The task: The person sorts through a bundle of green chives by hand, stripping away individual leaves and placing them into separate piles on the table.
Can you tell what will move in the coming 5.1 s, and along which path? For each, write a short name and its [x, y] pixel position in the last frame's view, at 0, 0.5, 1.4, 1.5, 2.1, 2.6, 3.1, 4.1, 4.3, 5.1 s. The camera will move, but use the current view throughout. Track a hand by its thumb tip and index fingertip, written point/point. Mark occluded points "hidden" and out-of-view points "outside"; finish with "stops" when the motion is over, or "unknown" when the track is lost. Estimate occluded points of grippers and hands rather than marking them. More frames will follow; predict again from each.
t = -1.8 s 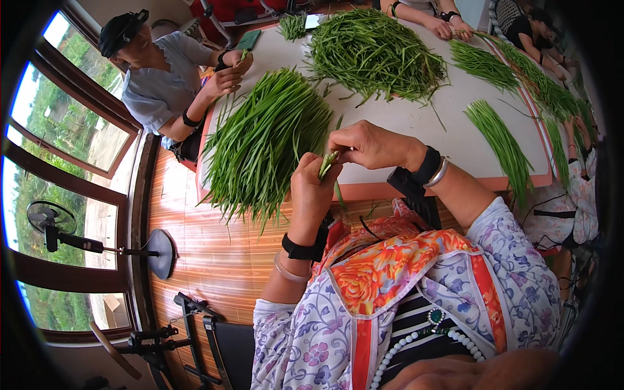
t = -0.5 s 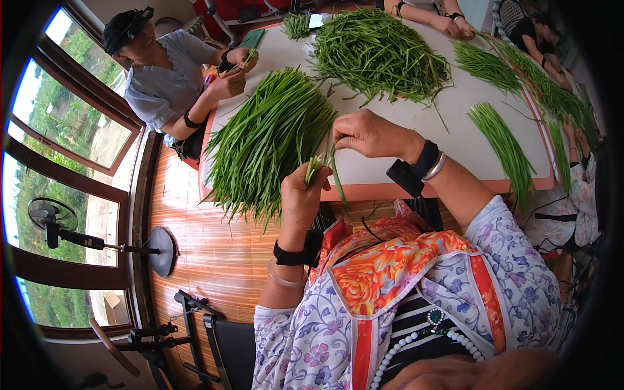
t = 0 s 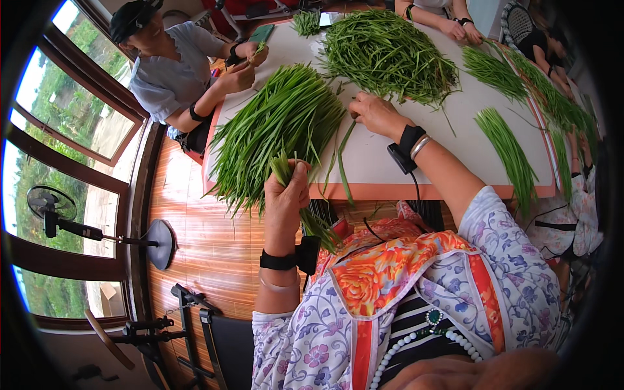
bunch of green chives: [291, 187] [325, 171] [307, 195] [307, 195] [304, 185] [301, 181] [293, 193] [306, 179] [322, 164] [312, 182]
thin chive stalk: hidden hidden [335, 145] [336, 145] [332, 139] [333, 158] [337, 150] [330, 171] [340, 194] hidden
left hand: [300, 164]/[306, 168] [345, 170]/[344, 162] [315, 172]/[321, 178] [316, 172]/[321, 178] [313, 162]/[313, 165] [313, 157]/[319, 157] [304, 171]/[312, 166] [321, 156]/[327, 152] [342, 154]/[341, 146] [305, 144]/[310, 144]
right hand: [358, 117]/[359, 112] [355, 155]/[353, 149] [353, 113]/[354, 106] [351, 114]/[354, 108] [352, 110]/[356, 108] [352, 128]/[358, 125] [355, 116]/[359, 114] [363, 128]/[360, 124] [353, 142]/[351, 137] [336, 176]/[324, 161]

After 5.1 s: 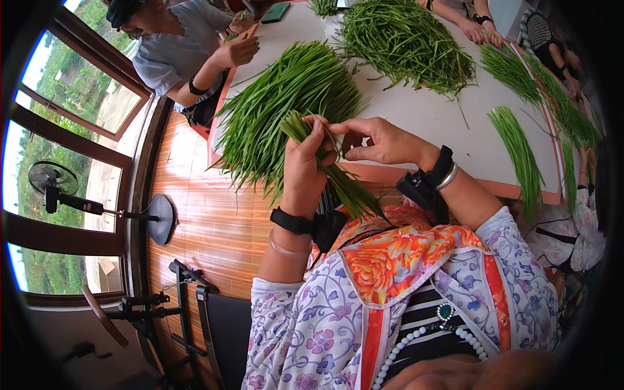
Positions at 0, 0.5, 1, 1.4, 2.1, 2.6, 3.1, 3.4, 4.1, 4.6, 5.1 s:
bunch of green chives: [322, 161] [284, 175] [303, 179] [320, 160] [342, 151] [343, 177] [325, 183] [321, 184] [322, 187] [328, 180] [322, 183]
thin chive stalk: hidden [347, 168] [347, 163] [345, 132] hidden hidden hidden hidden hidden hidden hidden
forked chive stalk: hidden hidden hidden hidden hidden hidden hidden hidden hidden [357, 112] [392, 132]
left hand: [317, 121]/[322, 121] [249, 131]/[258, 134] [302, 143]/[309, 147] [336, 140]/[338, 144] [355, 146]/[357, 145] [341, 139]/[342, 143] [320, 144]/[320, 152] [321, 147]/[320, 155] [322, 147]/[321, 152] [332, 146]/[333, 153] [319, 139]/[322, 151]
right hand: [347, 157]/[336, 140] [381, 158]/[381, 161] [372, 105]/[374, 100] [382, 121]/[388, 120] [369, 135]/[375, 134] [371, 92]/[371, 94] [358, 110]/[356, 92] [359, 112]/[359, 109] [356, 111]/[363, 110] [393, 80]/[390, 85] [414, 71]/[409, 73]

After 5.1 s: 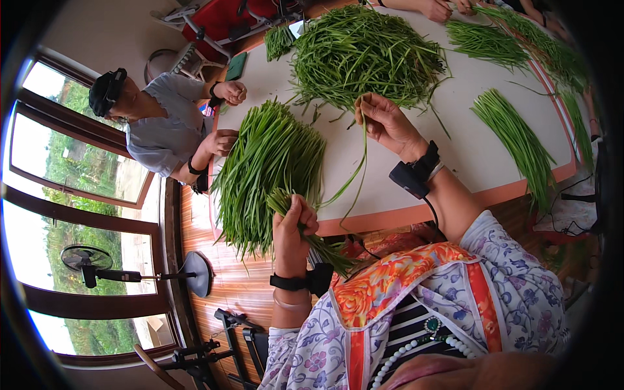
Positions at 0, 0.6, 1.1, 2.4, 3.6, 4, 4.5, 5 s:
bunch of green chives: [307, 232] [334, 214] [335, 215] [309, 225] [304, 228] [316, 195] [320, 200] [317, 228]
forked chive stalk: [359, 168] [349, 203] [343, 207] hidden hidden hidden hidden hidden
left hand: [294, 196]/[301, 205] [332, 178]/[335, 178] [334, 187]/[335, 181] [296, 190]/[303, 195] [295, 192]/[303, 194] [329, 185]/[329, 187] [335, 191]/[340, 190] [318, 201]/[324, 206]
right hand: [362, 100]/[359, 103] [331, 160]/[336, 161] [330, 165]/[334, 165] [342, 151]/[345, 146] [340, 162]/[342, 157] [337, 180]/[335, 174] [336, 184]/[333, 176] [338, 159]/[327, 150]

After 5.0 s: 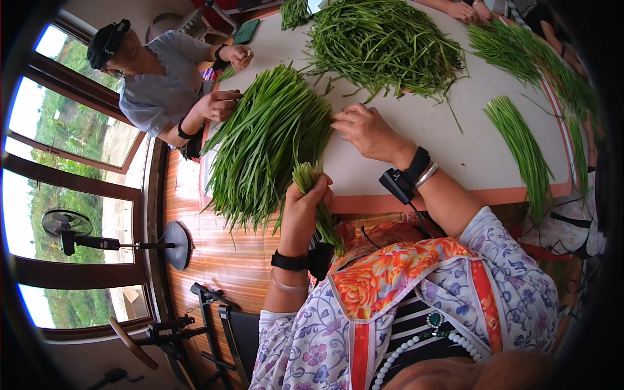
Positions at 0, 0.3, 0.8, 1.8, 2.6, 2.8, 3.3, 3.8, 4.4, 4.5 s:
bunch of green chives: [318, 205] [315, 207] [315, 205] [333, 187] [343, 186] [345, 186] [322, 199] [307, 212] [310, 216] [310, 216]
thin chive stalk: hidden [326, 145] [329, 152] [344, 160] hidden hidden hidden hidden hidden hidden
left hand: [322, 177]/[328, 182] [318, 179]/[323, 184] [317, 176]/[322, 180] [344, 157]/[351, 164] [358, 166]/[362, 174] [360, 168]/[362, 178] [326, 174]/[331, 181] [300, 179]/[302, 185] [303, 186]/[306, 192] [305, 187]/[306, 195]
right hand: [346, 137]/[336, 126] [348, 138]/[341, 128] [351, 134]/[354, 129] [347, 133]/[349, 136] [340, 148]/[345, 146] [342, 150]/[347, 148] [347, 121]/[343, 119] [333, 137]/[328, 132] [343, 137]/[337, 130] [349, 134]/[344, 128]

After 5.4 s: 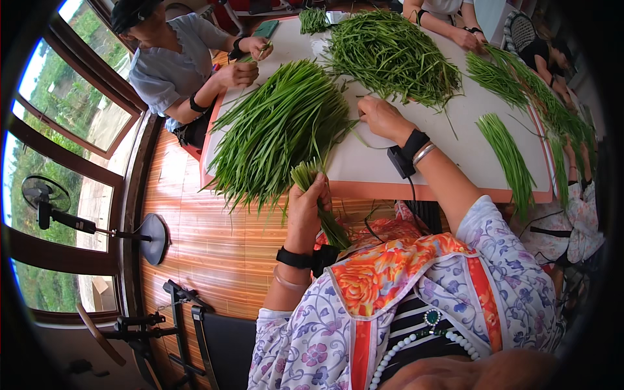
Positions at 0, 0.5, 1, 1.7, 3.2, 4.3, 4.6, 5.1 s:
bunch of green chives: [319, 205] [321, 195] [345, 183] [329, 189] [323, 200] [322, 190] [321, 181] [342, 174]
loose chive leaves: [343, 132] [390, 115] hidden hidden hidden hidden hidden hidden
limp chive leaves: hidden hidden hidden hidden hidden [383, 110] [394, 88] hidden
left hand: [322, 174]/[322, 182] [324, 164]/[328, 172] [357, 152]/[364, 152] [327, 158]/[337, 164] [318, 165]/[326, 177] [319, 152]/[320, 165] [318, 142]/[321, 152] [351, 147]/[357, 151]
right hand: [365, 116]/[366, 113] [428, 88]/[424, 84] [368, 143]/[365, 133] [368, 123]/[367, 120] [354, 120]/[350, 111] [408, 79]/[405, 75] [406, 72]/[406, 69] [366, 128]/[363, 122]

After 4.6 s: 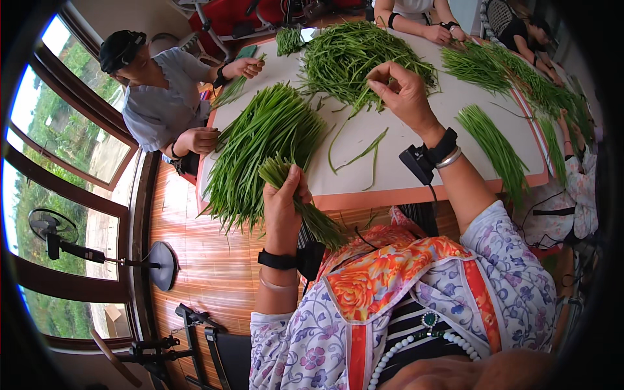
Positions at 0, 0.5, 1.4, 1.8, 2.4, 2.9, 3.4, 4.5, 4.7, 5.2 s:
bunch of green chives: [300, 203] [321, 194] [306, 196] [321, 202] [320, 207] [316, 212] [331, 198] [319, 211] stops
bent chive leaf: [363, 152] [363, 152] [346, 152] hidden hidden hidden hidden hidden hidden hidden
left hand: [293, 166]/[297, 176] [327, 166]/[333, 170] [310, 169]/[319, 176] [328, 180]/[336, 185] [320, 178]/[325, 185] [316, 183]/[323, 187] [341, 176]/[347, 180] [322, 185]/[325, 191] stops
right hand: [372, 83]/[372, 80] [340, 145]/[337, 140] [367, 137]/[366, 133] [342, 177]/[340, 170] [342, 124]/[341, 118] [358, 122]/[357, 120] [364, 182]/[361, 178] [337, 127]/[335, 119] [342, 131]/[342, 124] [361, 120]/[363, 126]

